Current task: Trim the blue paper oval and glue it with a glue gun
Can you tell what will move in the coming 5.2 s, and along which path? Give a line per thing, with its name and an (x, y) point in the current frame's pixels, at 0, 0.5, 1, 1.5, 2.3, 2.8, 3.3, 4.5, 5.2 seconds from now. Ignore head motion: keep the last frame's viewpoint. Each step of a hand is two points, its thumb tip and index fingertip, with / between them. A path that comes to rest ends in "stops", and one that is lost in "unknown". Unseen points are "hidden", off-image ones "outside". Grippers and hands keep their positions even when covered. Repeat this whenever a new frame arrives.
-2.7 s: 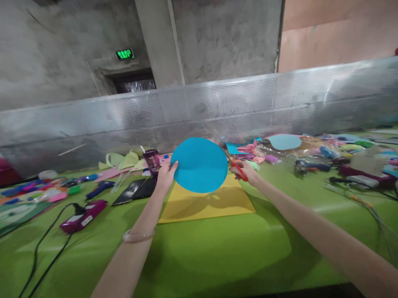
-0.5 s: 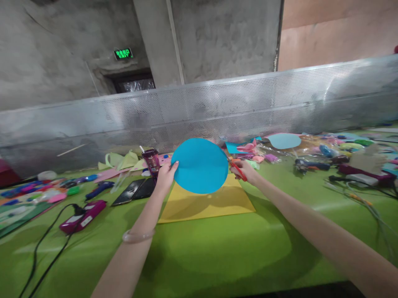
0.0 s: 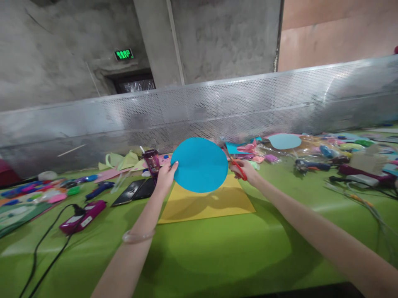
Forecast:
blue paper oval: (200, 165) (200, 165) (202, 169) (202, 169) (201, 166) (200, 164) (200, 164) (198, 163) (177, 163)
red-handled scissors: (235, 166) (237, 165) (237, 168) (238, 168) (239, 166) (237, 168) (235, 166) (234, 166) (235, 183)
left hand: (178, 162)/(180, 159) (178, 161)/(180, 160) (181, 162)/(183, 160) (182, 162)/(183, 160) (180, 162)/(181, 160) (179, 162)/(180, 161) (179, 161)/(180, 161) (177, 160)/(178, 159) (157, 153)/(156, 156)
right hand: (229, 168)/(229, 169) (232, 169)/(235, 171) (233, 171)/(235, 173) (233, 171)/(235, 173) (231, 168)/(232, 170) (230, 171)/(233, 173) (229, 171)/(233, 173) (229, 168)/(231, 173) (243, 187)/(241, 185)

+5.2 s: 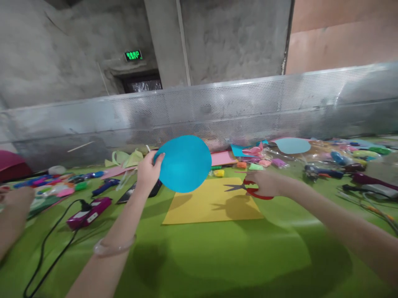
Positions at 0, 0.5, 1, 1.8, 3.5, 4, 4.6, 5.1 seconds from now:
blue paper oval: (183, 163) (200, 179) (203, 174) (210, 171) (184, 106) (191, 122) (218, 182) (212, 184)
red-handled scissors: (250, 188) (266, 185) (273, 181) (273, 181) (273, 181) (273, 181) (270, 185) (267, 178)
yellow paper sheet: (213, 199) (213, 199) (213, 199) (213, 199) hidden (200, 188) (225, 202) (225, 202)
left hand: (164, 153)/(163, 155) (186, 154)/(186, 155) (206, 151)/(204, 151) (197, 162)/(195, 159) (158, 119)/(163, 117) (170, 133)/(175, 133) (203, 168)/(202, 169) (197, 164)/(197, 166)
right hand: (250, 191)/(248, 189) (266, 181)/(275, 178) unknown

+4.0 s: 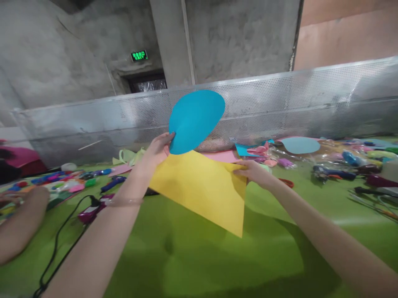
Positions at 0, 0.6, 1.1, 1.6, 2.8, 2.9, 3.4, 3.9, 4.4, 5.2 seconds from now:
blue paper oval: (195, 121) (221, 182) (215, 183) (220, 186) (213, 165) (211, 164) (214, 165) stops
red-handled scissors: (286, 183) (275, 186) (272, 178) hidden (249, 169) (249, 168) (250, 168) stops
yellow paper sheet: (204, 187) (229, 202) stops
left hand: (174, 133)/(179, 132) (206, 167)/(205, 168) (201, 163)/(201, 165) (205, 163)/(205, 165) (196, 157)/(196, 159) stops
right hand: (233, 172)/(231, 171) (267, 178)/(270, 179) (269, 178)/(277, 179) unknown

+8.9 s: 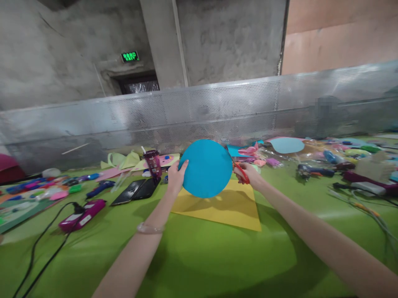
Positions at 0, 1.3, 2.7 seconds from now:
blue paper oval: (206, 169) (206, 171) (210, 183)
left hand: (188, 160)/(189, 162) (189, 161)/(190, 159) (196, 166)/(198, 166)
right hand: (232, 170)/(236, 172) (234, 168)/(237, 173) (231, 165)/(235, 160)

